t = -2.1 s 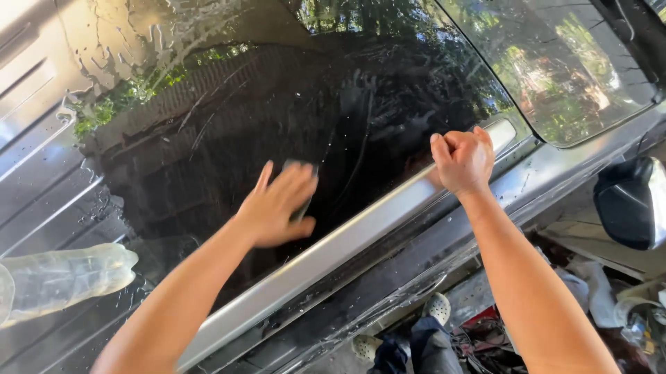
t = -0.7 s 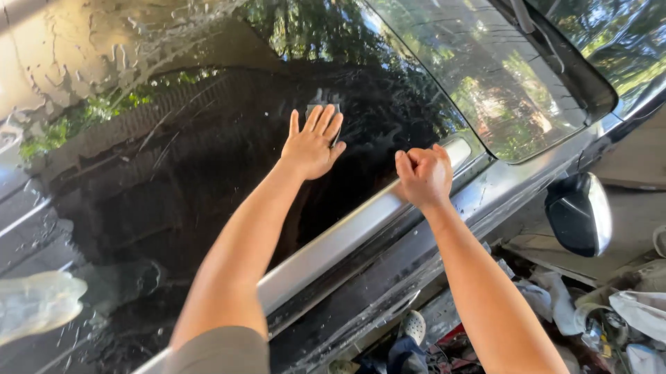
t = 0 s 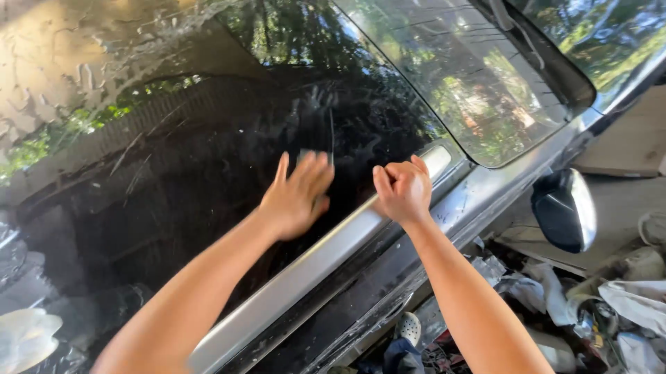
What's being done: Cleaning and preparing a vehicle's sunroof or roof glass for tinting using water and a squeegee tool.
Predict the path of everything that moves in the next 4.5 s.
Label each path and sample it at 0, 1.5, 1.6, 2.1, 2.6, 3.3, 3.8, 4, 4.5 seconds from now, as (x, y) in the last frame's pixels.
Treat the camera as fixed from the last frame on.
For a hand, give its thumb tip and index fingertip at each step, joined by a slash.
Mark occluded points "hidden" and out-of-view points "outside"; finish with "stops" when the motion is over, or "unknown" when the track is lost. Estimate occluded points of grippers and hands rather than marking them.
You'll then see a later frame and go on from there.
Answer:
small gray-green sanding pad: (314, 168) (359, 154) (380, 127) (294, 121) (273, 236) (282, 232) stops
left hand: (327, 204)/(330, 168) (366, 183)/(377, 160) (385, 158)/(396, 134) (310, 149)/(309, 118) (280, 270)/(288, 235) (288, 261)/(294, 228) (287, 255)/(294, 224) stops
right hand: (378, 167)/(390, 188) (383, 159)/(396, 179) (381, 157)/(394, 174) (385, 162)/(395, 180) (394, 163)/(405, 185) outside unknown

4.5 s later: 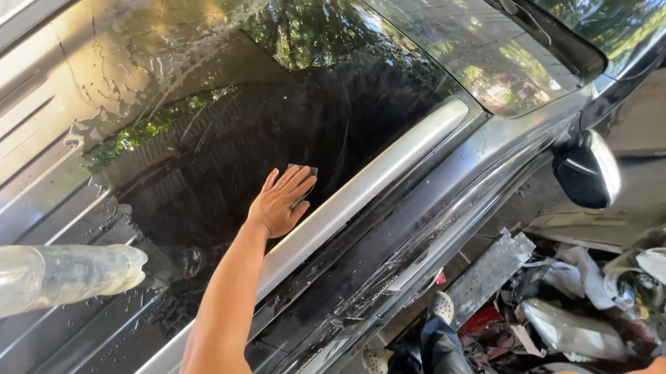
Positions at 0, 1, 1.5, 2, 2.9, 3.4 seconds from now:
small gray-green sanding pad: (302, 180) (308, 180) (305, 180) (301, 183) (362, 113) (326, 164)
left hand: (308, 201)/(313, 175) (311, 203)/(316, 177) (310, 203)/(314, 176) (305, 208)/(310, 180) (370, 143)/(371, 115) (336, 190)/(341, 160)
right hand: (472, 353)/(452, 344) (496, 318)/(478, 309) unknown

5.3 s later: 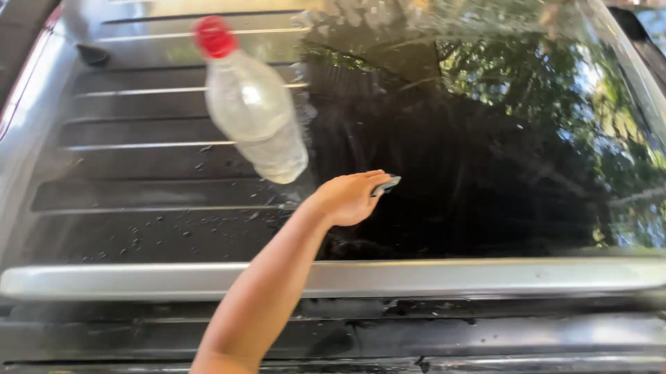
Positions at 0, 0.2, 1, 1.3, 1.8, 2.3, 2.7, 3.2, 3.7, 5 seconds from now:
small gray-green sanding pad: (386, 186) (392, 186) (388, 175) (372, 142) (340, 148) (317, 94) (344, 186) (343, 176) (356, 168) (311, 54)
clear plastic bottle with red cap: (253, 112) (253, 112) (391, 58) (483, 62) (471, 119) (470, 119) (502, 104) (503, 100) (507, 102) (509, 109)
left hand: (381, 194)/(391, 175) (382, 198)/(396, 182) (386, 187)/(386, 180) (369, 161)/(373, 141) (348, 152)/(335, 121) (347, 120)/(335, 93) (357, 194)/(350, 155) (353, 192)/(354, 156) (357, 182)/(353, 143) (329, 62)/(307, 43)

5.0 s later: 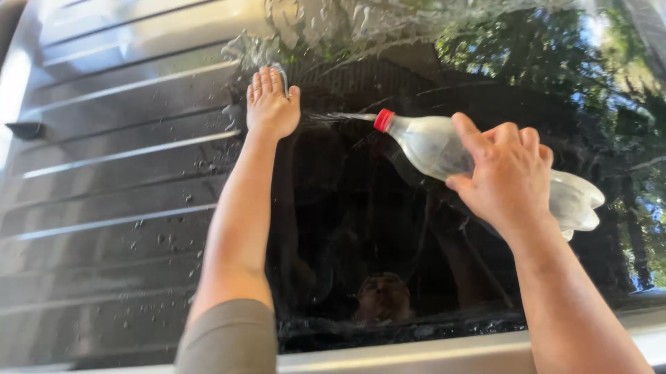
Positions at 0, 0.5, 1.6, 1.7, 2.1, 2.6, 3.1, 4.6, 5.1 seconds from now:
small gray-green sanding pad: (278, 81) (254, 72) (274, 152) (254, 151) (284, 167) hidden hidden (309, 56) (315, 63)
clear plastic bottle with red cap: (489, 168) (486, 165) (487, 174) (487, 169) (492, 174) (498, 168) (498, 164) (475, 158) (483, 153)
left hand: (298, 89)/(274, 68) (271, 75)/(243, 58) (272, 165)/(272, 151) (250, 155)/(259, 146) (302, 183)/(285, 151) (300, 127)/(280, 99) (275, 134)/(257, 105) (337, 76)/(320, 47) (331, 75)/(315, 47)
right hand: (455, 183)/(457, 120) (452, 183)/(454, 117) (453, 189)/(459, 120) (449, 192)/(469, 113) (455, 194)/(467, 123) (458, 191)/(469, 119) (459, 189)/(467, 116) (441, 179)/(459, 105) (447, 179)/(458, 105)

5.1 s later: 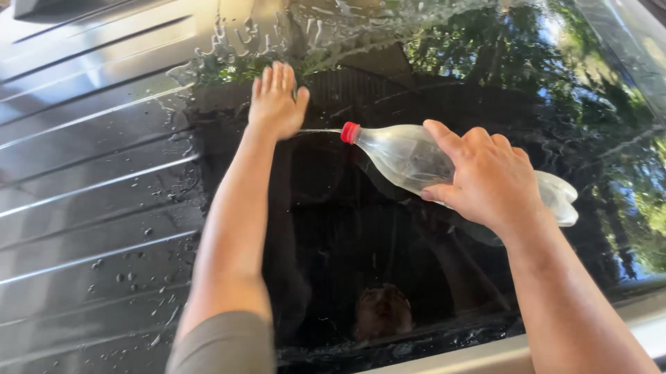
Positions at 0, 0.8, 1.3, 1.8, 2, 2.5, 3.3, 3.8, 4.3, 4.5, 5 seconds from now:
small gray-green sanding pad: (288, 85) (271, 245) (256, 248) (246, 214) (251, 214) (268, 252) (241, 140) (257, 131) (301, 214) (261, 109) (238, 165)
clear plastic bottle with red cap: (458, 169) (469, 173) (473, 180) (470, 175) (465, 177) (467, 180) (456, 175) (460, 172) (466, 171) (459, 175) (461, 176)
left hand: (305, 97)/(287, 70) (283, 256)/(267, 213) (275, 259)/(257, 216) (271, 248)/(254, 203) (265, 244)/(252, 199) (281, 281)/(280, 235) (264, 152)/(246, 121) (281, 162)/(267, 128) (310, 255)/(308, 207) (288, 126)/(269, 96) (263, 193)/(252, 161)
right hand: (425, 197)/(429, 123) (437, 200)/(431, 130) (440, 203)/(425, 137) (445, 209)/(434, 134) (444, 210)/(433, 133) (447, 211)/(428, 146) (436, 217)/(413, 144) (439, 208)/(417, 139) (443, 213)/(420, 137) (440, 215)/(419, 139) (436, 214)/(414, 138)

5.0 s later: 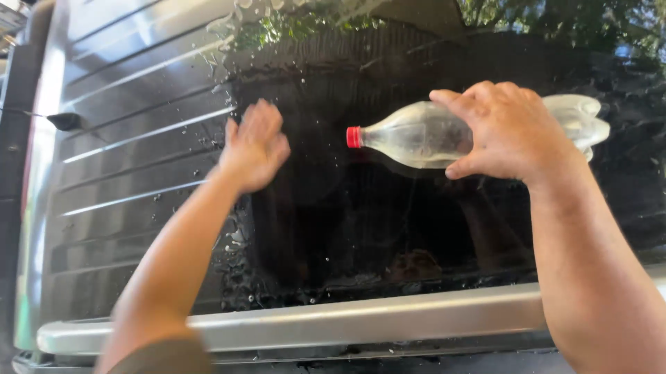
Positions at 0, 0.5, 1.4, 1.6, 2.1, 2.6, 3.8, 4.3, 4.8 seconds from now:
small gray-green sanding pad: (262, 118) (272, 208) (246, 85) (296, 171) (280, 129) (269, 86) (243, 110) (258, 61) (278, 38)
clear plastic bottle with red cap: (481, 133) (479, 135) (494, 134) (486, 136) (475, 135) (490, 122) (482, 130) stops
left hand: (284, 147)/(275, 116) (288, 225)/(279, 181) (273, 100)/(253, 72) (308, 185)/(302, 149) (299, 160)/(288, 122) (294, 105)/(276, 75) (273, 120)/(254, 97) (294, 83)/(274, 59) (314, 59)/(300, 30)
right hand: (451, 172)/(436, 92) (450, 170)/(431, 98) (462, 173)/(449, 94) (453, 167)/(456, 93) (445, 164)/(446, 91) (450, 163)/(448, 81) (440, 159)/(450, 80) (445, 150)/(475, 71) (445, 152)/(469, 69)

